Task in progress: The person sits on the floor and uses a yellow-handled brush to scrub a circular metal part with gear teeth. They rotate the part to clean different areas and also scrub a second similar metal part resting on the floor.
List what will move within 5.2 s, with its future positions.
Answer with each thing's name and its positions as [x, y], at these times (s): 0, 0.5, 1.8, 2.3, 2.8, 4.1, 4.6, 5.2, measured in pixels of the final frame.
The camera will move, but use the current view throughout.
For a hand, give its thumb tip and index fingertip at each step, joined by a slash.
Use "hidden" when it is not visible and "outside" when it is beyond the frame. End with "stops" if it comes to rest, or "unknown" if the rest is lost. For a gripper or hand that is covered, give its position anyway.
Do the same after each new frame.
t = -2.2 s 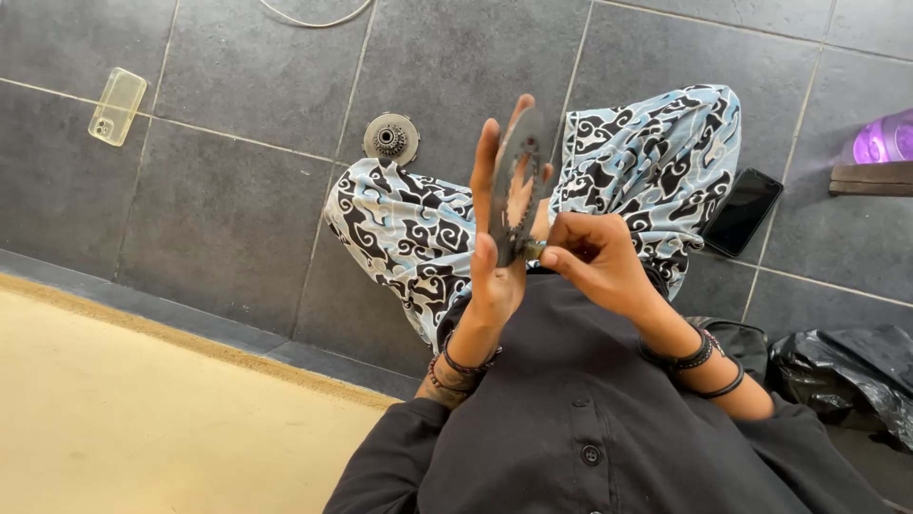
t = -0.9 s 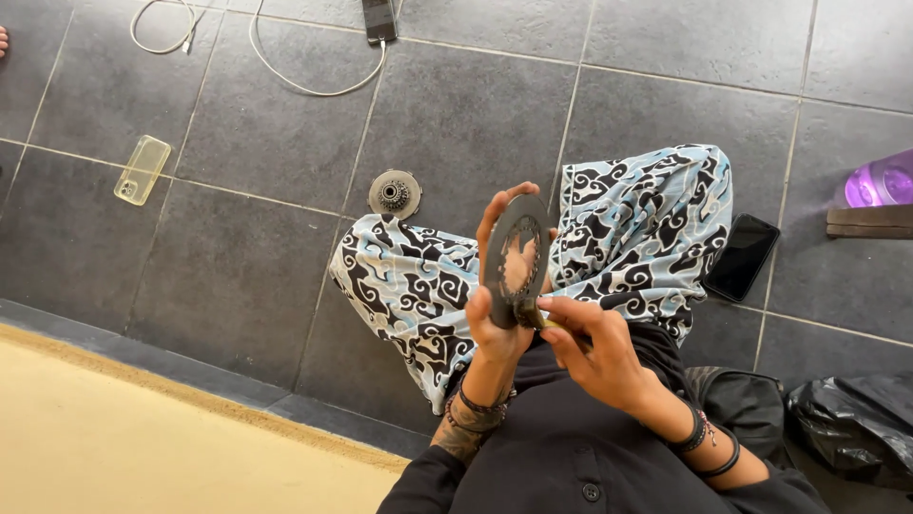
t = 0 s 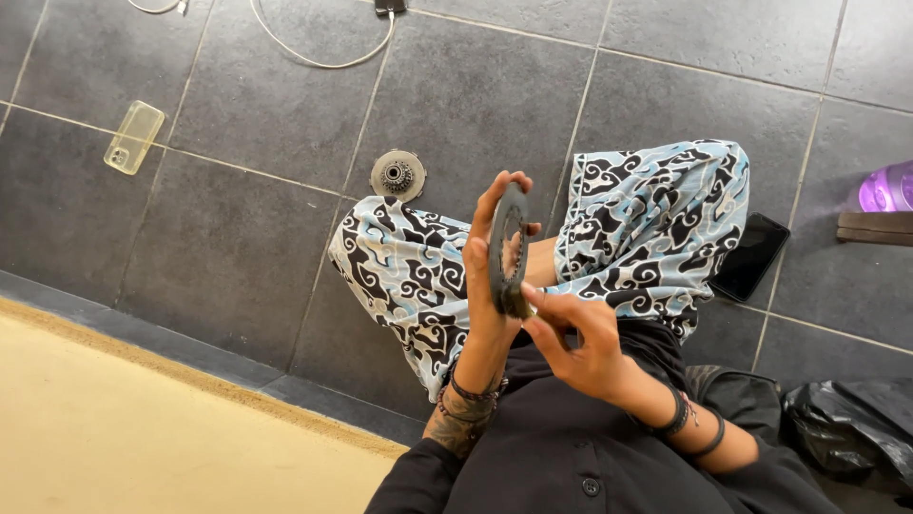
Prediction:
toothed metal ring plate: [508, 250] [524, 251] [536, 283] [531, 284] [535, 282] [509, 279] [506, 275] [481, 264]
yellow-handled wire brush: [531, 310] [536, 309] [568, 255] [552, 289] [548, 306] [546, 293] [545, 287] [531, 305]
left hand: [471, 240]/[506, 173] [493, 243]/[529, 178] [505, 293]/[540, 217] [494, 289]/[536, 212] [505, 288]/[544, 211] [485, 271]/[514, 203] [477, 271]/[511, 201] [455, 258]/[479, 192]
right hand: [531, 316]/[523, 289] [528, 316]/[527, 287] [571, 267]/[576, 231] [543, 300]/[545, 283] [542, 317]/[543, 295] [550, 298]/[549, 282] [547, 301]/[554, 276] [535, 315]/[535, 291]

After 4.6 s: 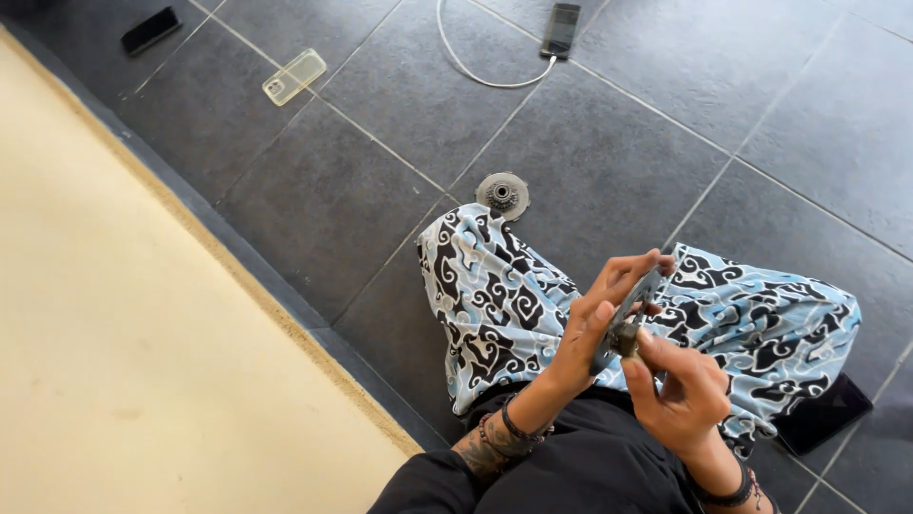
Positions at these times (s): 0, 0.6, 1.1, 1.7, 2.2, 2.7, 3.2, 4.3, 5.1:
toothed metal ring plate: [628, 317] [602, 299] [598, 301] [591, 300] [598, 310] [606, 316] [617, 324] [633, 323] [642, 332]
yellow-handled wire brush: [635, 347] [610, 359] [606, 356] [631, 330] [646, 327] [652, 325] [656, 335] [651, 350] [660, 351]
left hand: [607, 302]/[656, 255] [585, 283]/[623, 236] [579, 281]/[622, 236] [569, 322]/[610, 229] [567, 348]/[615, 238] [573, 350]/[623, 247] [578, 353]/[630, 252] [600, 349]/[644, 257] [606, 354]/[656, 267]
right hand: [632, 360]/[647, 340] [609, 370]/[619, 348] [606, 368]/[616, 347] [630, 341]/[639, 315] [641, 334]/[653, 306] [644, 330]/[659, 303] [645, 331]/[655, 303] [631, 337]/[647, 310] [644, 339]/[660, 312]

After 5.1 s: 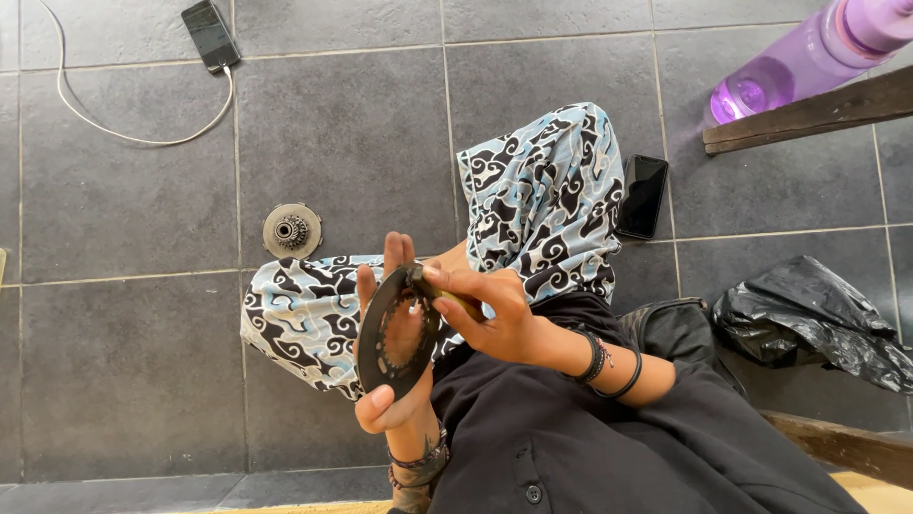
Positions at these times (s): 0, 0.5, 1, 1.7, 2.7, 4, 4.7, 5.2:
toothed metal ring plate: [398, 334] [395, 330] [398, 331] [340, 342] [367, 326] [402, 323] stops
yellow-handled wire brush: [459, 301] [459, 303] [459, 302] [430, 282] [447, 270] [489, 299] stops
left hand: [381, 383]/[366, 267] [373, 377]/[357, 260] [386, 383]/[357, 261] [309, 388]/[258, 298] [328, 360]/[308, 279] [382, 365]/[365, 278] [385, 372]/[367, 284] [388, 372]/[374, 284]
right hand: [442, 301]/[432, 272] [440, 299]/[430, 277] [438, 298]/[426, 274] [376, 265]/[326, 223] [440, 268]/[428, 243] [447, 327]/[468, 303] [446, 338]/[470, 313] [446, 337]/[469, 309]

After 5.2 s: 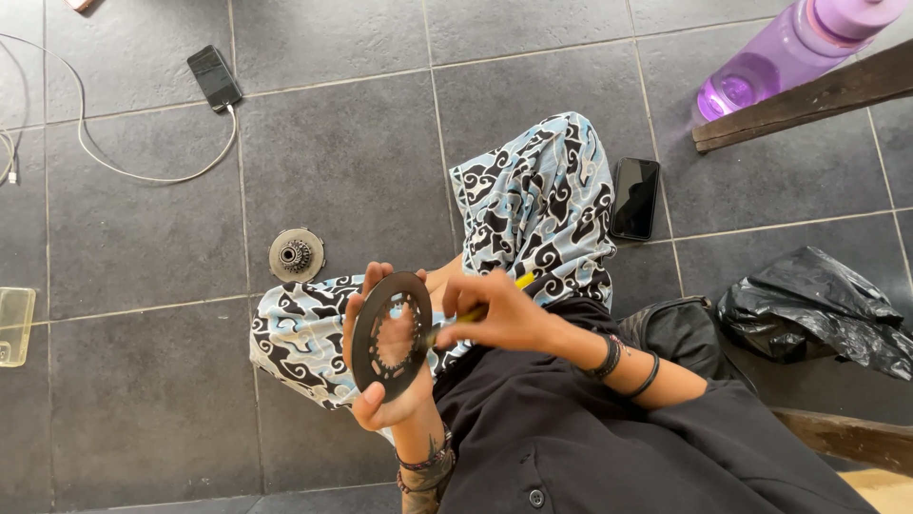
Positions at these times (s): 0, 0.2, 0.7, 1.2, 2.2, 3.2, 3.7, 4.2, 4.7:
toothed metal ring plate: [392, 337] [393, 341] [384, 340] [393, 341] [382, 341] [399, 341] [390, 230] [390, 224] [394, 214]
yellow-handled wire brush: [475, 311] [477, 297] [468, 333] [478, 293] [476, 319] [448, 294] [462, 221] [457, 224] [450, 227]
left hand: [376, 383]/[358, 299] [379, 389]/[362, 303] [366, 386]/[349, 305] [385, 393]/[354, 302] [379, 393]/[349, 304] [418, 402]/[380, 310] [352, 235]/[350, 214] [363, 227]/[357, 211] [384, 218]/[365, 206]
right hand: [438, 347]/[459, 319] [435, 323]/[460, 303] [431, 371]/[456, 344] [437, 311]/[457, 297] [441, 338]/[459, 318] [431, 299]/[448, 284] [448, 204]/[449, 193] [445, 204]/[443, 194] [433, 211]/[430, 202]

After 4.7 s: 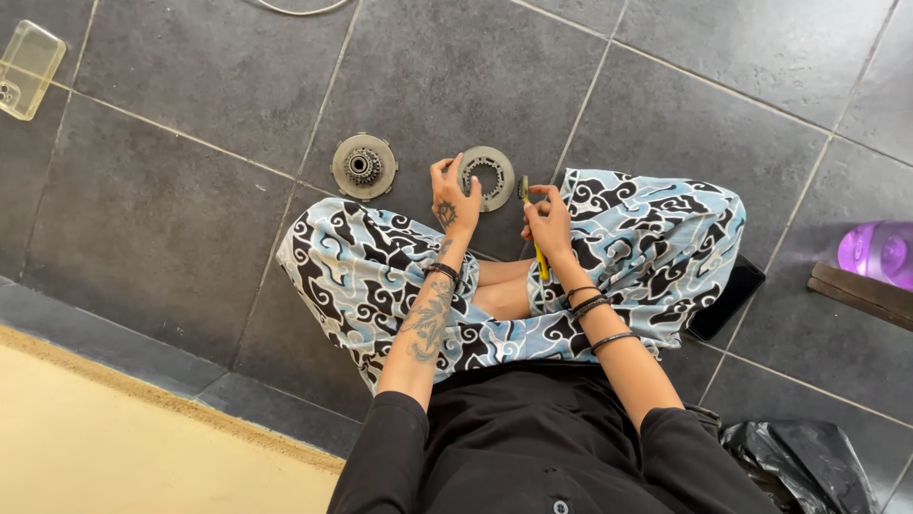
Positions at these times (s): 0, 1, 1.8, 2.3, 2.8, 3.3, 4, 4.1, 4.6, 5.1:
yellow-handled wire brush: [535, 228] [513, 201] [522, 182] [523, 184] [527, 181] [529, 172] [541, 203] [542, 201] [535, 187] [534, 178]
left hand: [472, 177]/[460, 155] [507, 206]/[454, 160] stops
right hand: [529, 203]/[529, 191] [506, 202]/[505, 179] [506, 172]/[515, 173] [511, 174]/[517, 181] [508, 167]/[517, 173] [504, 158]/[515, 162] [516, 188]/[525, 193] [515, 186]/[526, 189] [509, 172]/[521, 176] [509, 162]/[520, 168]

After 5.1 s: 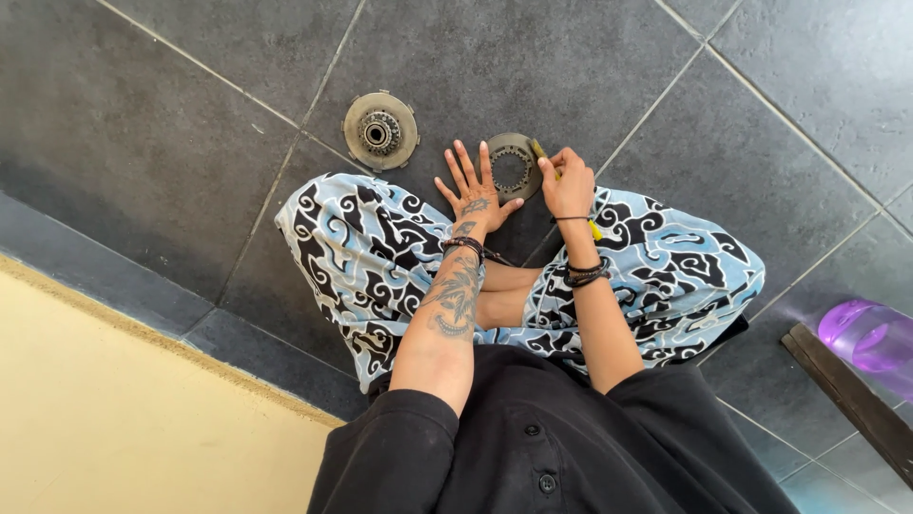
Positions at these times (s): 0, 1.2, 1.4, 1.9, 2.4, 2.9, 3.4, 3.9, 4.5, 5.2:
yellow-handled wire brush: [564, 184] [561, 207] [564, 203] [576, 208] [576, 211] [585, 197] [594, 174] [567, 152] [563, 153] [568, 160]
right hand: [542, 160]/[552, 168] [541, 185]/[550, 192] [543, 183]/[552, 189] [547, 188]/[558, 190] [543, 197]/[553, 197] [545, 200]/[552, 196] [551, 176]/[560, 172] [523, 150]/[534, 147] [518, 151]/[532, 148] [531, 153]/[542, 151]

